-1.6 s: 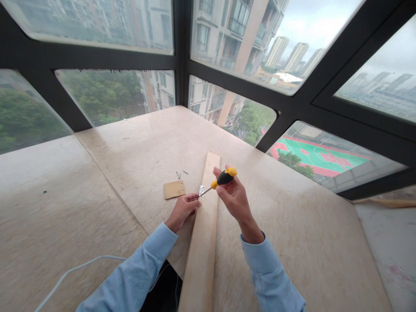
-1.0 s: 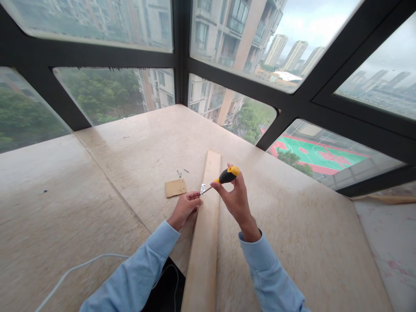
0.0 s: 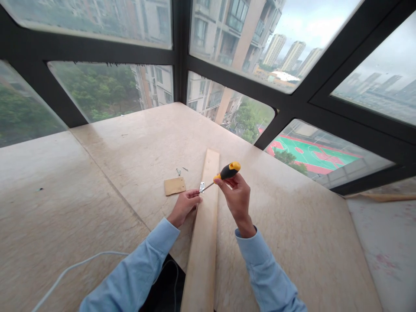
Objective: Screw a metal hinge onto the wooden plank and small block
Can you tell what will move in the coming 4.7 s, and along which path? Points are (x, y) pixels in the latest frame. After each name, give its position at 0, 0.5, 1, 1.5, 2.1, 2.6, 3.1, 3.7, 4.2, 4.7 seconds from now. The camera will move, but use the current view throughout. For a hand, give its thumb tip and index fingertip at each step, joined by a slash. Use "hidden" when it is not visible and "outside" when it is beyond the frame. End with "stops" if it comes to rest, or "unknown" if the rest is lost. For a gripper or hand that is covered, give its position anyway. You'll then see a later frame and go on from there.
right hand: (217, 180)/(222, 172) (219, 180)/(224, 167) (216, 182)/(227, 164) (218, 179)/(223, 172) (214, 182)/(221, 168) (215, 181)/(220, 169) (211, 182)/(220, 168) (218, 179)/(224, 169) (214, 181)/(220, 172) (216, 180)/(222, 170)

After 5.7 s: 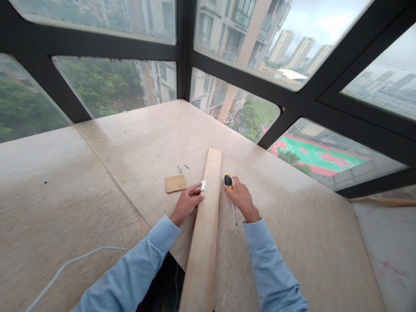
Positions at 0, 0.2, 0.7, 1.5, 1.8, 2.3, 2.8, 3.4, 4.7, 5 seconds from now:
small metal screw: hidden hidden hidden (203, 190) (212, 184) (199, 183) (184, 169) (184, 171) stops
left hand: (207, 197)/(204, 184) (207, 197)/(204, 185) (207, 196)/(204, 187) (206, 197)/(204, 188) (206, 196)/(204, 188) (204, 198)/(204, 186) (201, 199)/(205, 188) (202, 198)/(204, 192) (205, 197)/(203, 186) (205, 198)/(201, 185)
right hand: (227, 186)/(231, 180) (226, 188)/(230, 182) (225, 181)/(227, 178) (206, 188)/(203, 190) (215, 181)/(214, 183) (202, 179)/(203, 181) (189, 173)/(188, 175) (190, 173)/(186, 172) (201, 192)/(203, 186) (202, 184)/(205, 177)

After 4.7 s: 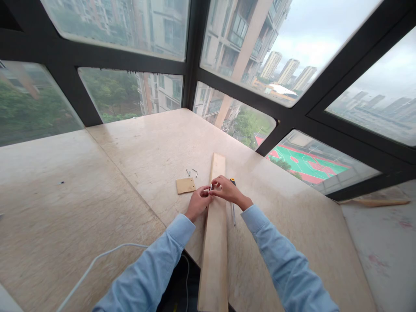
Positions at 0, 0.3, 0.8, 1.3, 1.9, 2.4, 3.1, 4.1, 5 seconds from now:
long wooden plank: (216, 221) (216, 221) (216, 221) (216, 221) (216, 221) (216, 221) (215, 220) (213, 220) (214, 199)
small metal hinge: (212, 187) (213, 182) (201, 180) stops
left hand: (215, 198)/(211, 187) (215, 198)/(209, 187) (214, 197)/(213, 192) (214, 196)/(212, 185) (215, 198)/(212, 193) (213, 197)/(212, 192) (215, 199)/(214, 189) (224, 205)/(218, 191) (238, 226)/(252, 219)
right hand: (211, 193)/(212, 187) (212, 185)/(215, 179) (200, 185)/(202, 177) (196, 183)/(199, 178) (196, 182)/(201, 178) (208, 187)/(205, 179) (220, 247)/(219, 228) (205, 279)/(212, 227) (198, 270)/(204, 219)

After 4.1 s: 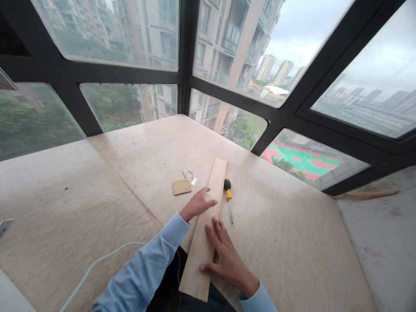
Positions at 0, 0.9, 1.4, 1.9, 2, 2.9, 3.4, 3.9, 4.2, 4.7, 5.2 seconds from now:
yellow and black screwdriver: (229, 192) (229, 192) (229, 192) (229, 192) (228, 193) (246, 203) (240, 214) (187, 179) (188, 178) (185, 181) (184, 181)
long wooden plank: (208, 218) (208, 198) (194, 195) (199, 191) stops
left hand: (217, 203)/(212, 190) (225, 219)/(238, 212) (235, 243)/(254, 242) (233, 236)/(249, 235) (233, 238)/(248, 237) (242, 239)/(243, 230) (226, 232)/(222, 239) (174, 197)/(176, 200) (173, 193)/(175, 197) (173, 193)/(175, 197) (172, 196)/(172, 196)
right hand: (200, 273)/(207, 225) (193, 266)/(199, 218) (174, 231)/(187, 200) unknown

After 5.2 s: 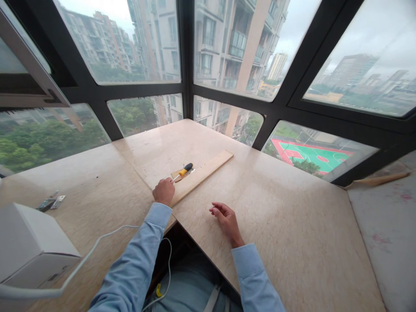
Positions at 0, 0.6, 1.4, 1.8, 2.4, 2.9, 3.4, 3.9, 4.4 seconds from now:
left hand: (172, 181)/(173, 183) (169, 183)/(169, 180) (220, 207)/(230, 203) (253, 222)/(261, 226) (269, 230)/(274, 235) (276, 231)/(272, 237) (275, 231)/(272, 237) (276, 232)/(274, 236) (284, 244)/(284, 234)
right hand: (213, 208)/(212, 204) (213, 208)/(211, 204) (230, 212)/(227, 209) (289, 232)/(284, 228) (303, 233)/(298, 230) (297, 233)/(292, 230) (297, 233)/(291, 230) (285, 234)/(283, 237) (280, 236)/(275, 234)

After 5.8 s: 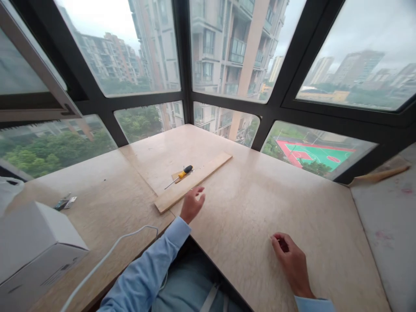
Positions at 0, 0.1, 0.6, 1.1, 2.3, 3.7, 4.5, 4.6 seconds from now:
long wooden plank: (196, 179) (196, 179) (196, 179) (194, 179) (199, 181) (355, 288) (346, 295) (342, 291)
left hand: (204, 195)/(205, 190) (185, 190)/(184, 185) (172, 201)/(152, 185) (176, 205)/(162, 185) (180, 211)/(168, 193) (250, 277)/(245, 255) (252, 277)/(251, 263) (250, 275)/(251, 262)
right hand: (273, 238)/(273, 239) (272, 238)/(273, 239) (270, 239)/(273, 239) (270, 239)/(273, 240) (256, 231)/(257, 232) (356, 282)/(353, 278) (349, 282)/(350, 285) (347, 279)/(349, 282)

